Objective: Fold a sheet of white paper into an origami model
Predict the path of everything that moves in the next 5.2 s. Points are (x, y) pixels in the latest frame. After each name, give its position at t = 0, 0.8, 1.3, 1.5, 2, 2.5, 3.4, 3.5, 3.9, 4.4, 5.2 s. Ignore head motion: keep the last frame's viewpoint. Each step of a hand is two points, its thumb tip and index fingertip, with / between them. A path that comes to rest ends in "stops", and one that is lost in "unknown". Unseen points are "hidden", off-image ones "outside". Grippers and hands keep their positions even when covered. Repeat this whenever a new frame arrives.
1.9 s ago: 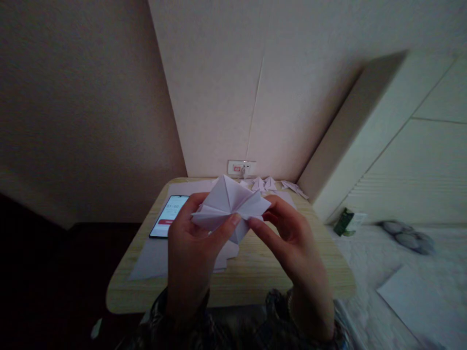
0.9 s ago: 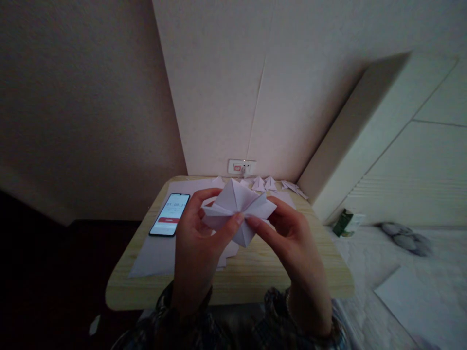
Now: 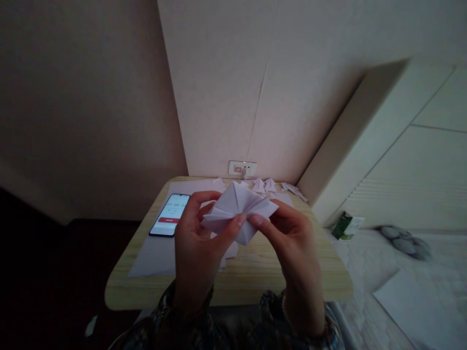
folded white paper origami: (240, 211) (248, 217) (240, 212) (243, 209) (246, 209) (246, 215) (242, 211) (240, 212) (244, 219) (243, 215) (240, 211)
left hand: (244, 211)/(223, 200) (255, 222)/(239, 208) (246, 213)/(230, 208) (249, 215)/(228, 201) (248, 216)/(228, 195) (246, 219)/(232, 200) (247, 216)/(229, 193) (246, 216)/(227, 193) (251, 223)/(236, 203) (249, 215)/(234, 197) (247, 216)/(225, 191)
right hand: (246, 215)/(251, 220) (252, 213)/(262, 222) (250, 216)/(253, 223) (249, 214)/(255, 223) (252, 214)/(255, 218) (245, 218)/(249, 220) (251, 213)/(254, 223) (248, 215)/(252, 225) (252, 214)/(258, 221) (254, 213)/(255, 220) (254, 211)/(249, 223)

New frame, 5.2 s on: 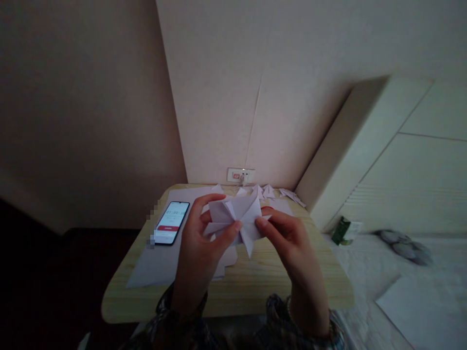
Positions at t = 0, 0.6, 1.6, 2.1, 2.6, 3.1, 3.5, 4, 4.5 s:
folded white paper origami: (238, 218) (238, 218) (248, 227) (242, 222) (244, 224) (242, 224) (242, 224) (243, 224) (246, 228)
left hand: (244, 222)/(223, 199) (244, 223)/(220, 197) (252, 233)/(236, 200) (245, 227)/(231, 202) (249, 228)/(233, 202) (249, 228)/(233, 203) (248, 227)/(234, 203) (247, 226)/(234, 209) (249, 230)/(241, 222)
right hand: (251, 218)/(247, 230) (244, 224)/(243, 230) (250, 221)/(259, 224) (246, 224)/(250, 227) (248, 222)/(254, 227) (248, 221)/(251, 228) (247, 220)/(247, 224) (245, 225)/(252, 226) (257, 217)/(258, 229)

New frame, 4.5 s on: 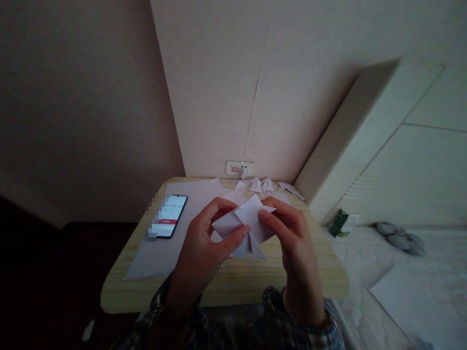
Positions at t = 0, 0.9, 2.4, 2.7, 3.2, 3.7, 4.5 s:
folded white paper origami: (244, 221) (241, 210) (242, 217) (242, 222) (245, 210) (240, 212) (247, 213)
left hand: (248, 223)/(239, 215) (242, 213)/(234, 208) (235, 216)/(233, 217) (232, 211)/(229, 216) (240, 213)/(235, 204) (234, 208)/(227, 202) unknown
right hand: (256, 210)/(257, 221) (242, 216)/(246, 220) (236, 226)/(246, 232) (232, 231)/(242, 237) (240, 219)/(249, 226) (247, 213)/(252, 222) (267, 204)/(267, 195)

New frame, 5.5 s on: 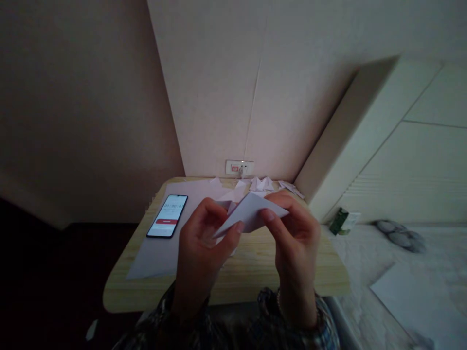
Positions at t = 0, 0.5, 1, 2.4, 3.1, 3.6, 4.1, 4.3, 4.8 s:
folded white paper origami: (250, 213) (245, 210) (246, 223) (233, 232) (221, 244) (220, 241) (227, 221) (229, 213) (235, 216)
left hand: (241, 222)/(225, 226) (246, 218)/(237, 211) (243, 220)/(242, 221) (220, 203)/(219, 216) unknown
right hand: (257, 207)/(259, 215) (248, 210)/(255, 211) (251, 210)/(260, 193) (253, 217)/(239, 214) (244, 238)/(216, 218) (223, 262)/(211, 218) (247, 230)/(228, 195) (245, 223)/(235, 191) (266, 210)/(271, 176)

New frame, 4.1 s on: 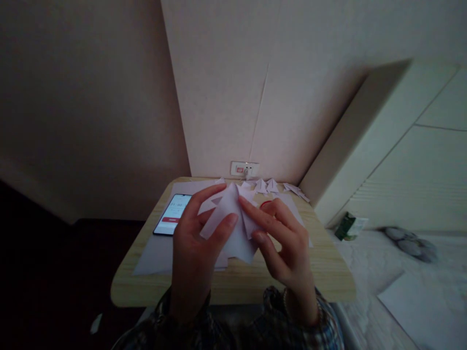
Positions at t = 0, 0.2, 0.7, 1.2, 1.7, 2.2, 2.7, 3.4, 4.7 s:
folded white paper origami: (233, 222) (236, 214) (241, 217) (250, 225) (251, 222) (253, 223) (253, 225) (259, 229) (261, 231)
left hand: (237, 210)/(225, 190) (247, 217)/(225, 185) (251, 220)/(230, 186) (253, 230)/(251, 231) (255, 224)/(253, 219) (254, 223)/(249, 224) (253, 222)/(250, 219) (261, 225)/(255, 211) (268, 236)/(260, 221)
right hand: (254, 232)/(236, 197) (252, 225)/(243, 193) (273, 213)/(279, 179) (265, 219)/(264, 223) (264, 209)/(273, 225) (277, 216)/(266, 221) (266, 233)/(262, 223) (262, 217)/(272, 225) (273, 205)/(274, 213)

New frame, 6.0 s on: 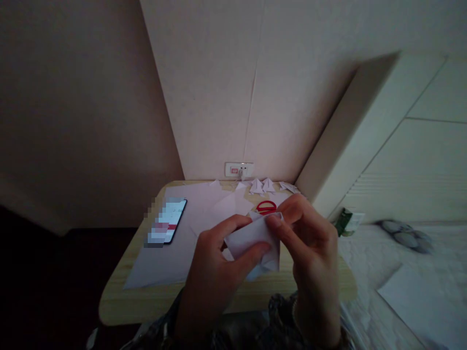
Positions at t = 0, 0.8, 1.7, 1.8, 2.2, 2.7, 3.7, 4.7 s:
folded white paper origami: (255, 243) (253, 245) (237, 222) (238, 222) (238, 222) (239, 226) (256, 258) (251, 258)
left hand: (269, 241)/(261, 232) (267, 244)/(258, 237) (250, 223)/(237, 219) (250, 224)/(238, 218) (249, 224)/(237, 218) (247, 229)/(240, 224) (264, 238)/(252, 259) (261, 239)/(246, 260)
right hand: (268, 214)/(282, 238) (271, 213)/(277, 235) (250, 226)/(260, 232) (251, 225)/(260, 233) (251, 223)/(261, 232) (248, 229)/(265, 238) (280, 233)/(273, 240) (271, 233)/(280, 244)

